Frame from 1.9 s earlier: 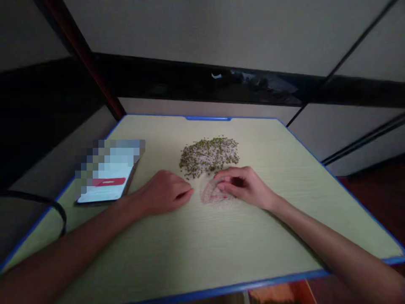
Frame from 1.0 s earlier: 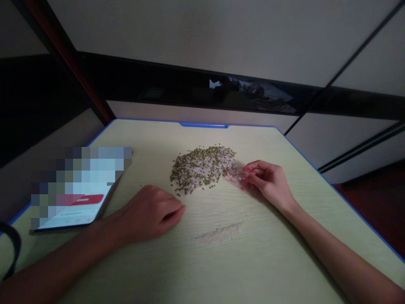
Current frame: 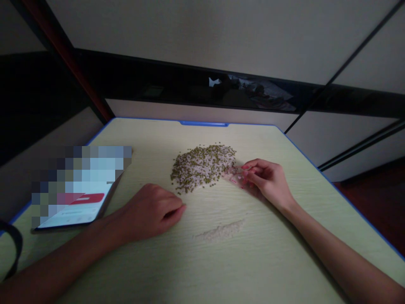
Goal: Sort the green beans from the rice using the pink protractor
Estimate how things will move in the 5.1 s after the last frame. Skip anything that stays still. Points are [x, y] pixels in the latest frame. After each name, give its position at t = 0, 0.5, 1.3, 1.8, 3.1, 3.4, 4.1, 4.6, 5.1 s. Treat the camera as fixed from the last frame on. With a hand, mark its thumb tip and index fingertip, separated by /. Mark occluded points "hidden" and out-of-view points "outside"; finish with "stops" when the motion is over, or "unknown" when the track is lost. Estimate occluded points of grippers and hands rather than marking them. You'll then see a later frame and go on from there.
pink transparent protractor: [238, 177] [239, 174] [237, 175] [237, 176] [238, 180] [237, 180] [237, 185] stops
right hand: [241, 173]/[242, 171] [244, 171]/[244, 170] [239, 170]/[239, 170] [240, 172]/[238, 173] [240, 174]/[238, 173] [238, 175]/[235, 174] [237, 178]/[235, 178] [235, 185]/[234, 184] [236, 180]/[234, 179]

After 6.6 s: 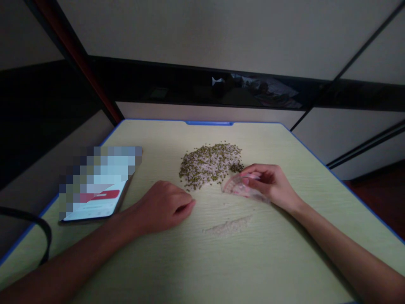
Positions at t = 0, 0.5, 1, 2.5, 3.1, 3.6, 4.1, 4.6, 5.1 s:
pink transparent protractor: [242, 186] [244, 180] [244, 173] [245, 178] [245, 182] [241, 182] [243, 178] [240, 180] [243, 178]
right hand: [242, 182]/[239, 179] [247, 174]/[246, 172] [249, 169]/[249, 168] [246, 173]/[243, 172] [244, 178]/[243, 174] [241, 178]/[239, 175] [246, 174]/[244, 172] [242, 177]/[240, 175] [247, 175]/[246, 173]

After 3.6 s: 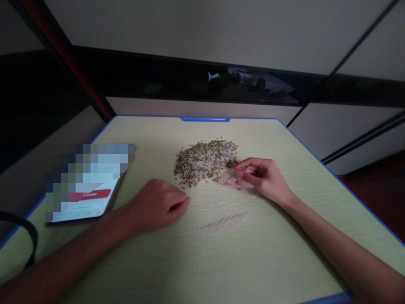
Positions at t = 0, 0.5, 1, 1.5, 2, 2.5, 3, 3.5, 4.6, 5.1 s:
right hand: [236, 175]/[235, 172] [241, 171]/[240, 169] [238, 174]/[235, 172] [242, 172]/[241, 170] [240, 175]/[238, 172] [243, 170]/[242, 169] [239, 170]/[239, 169] [243, 168]/[243, 167] [240, 167]/[240, 167] [243, 169]/[243, 168]

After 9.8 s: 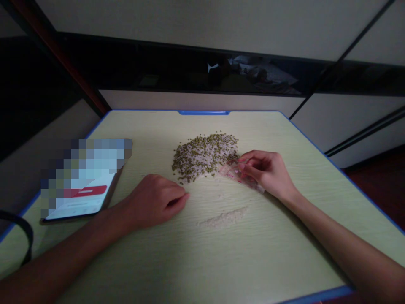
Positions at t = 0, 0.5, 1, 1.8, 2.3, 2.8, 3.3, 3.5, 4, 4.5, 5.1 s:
pink transparent protractor: [237, 171] [236, 166] [234, 165] [232, 163] [235, 169] [236, 171] [236, 172] [236, 170] [235, 167] [235, 170] [235, 172]

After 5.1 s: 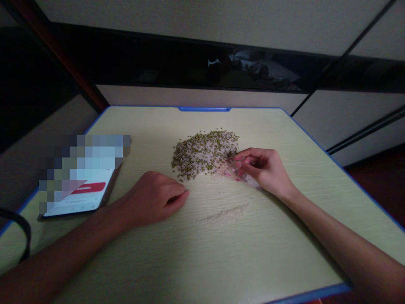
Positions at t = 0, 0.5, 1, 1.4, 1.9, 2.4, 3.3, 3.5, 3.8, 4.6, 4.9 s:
pink transparent protractor: [235, 169] [233, 164] [232, 160] [231, 160] [234, 165] [232, 161] [236, 170] [236, 171] [235, 166] stops

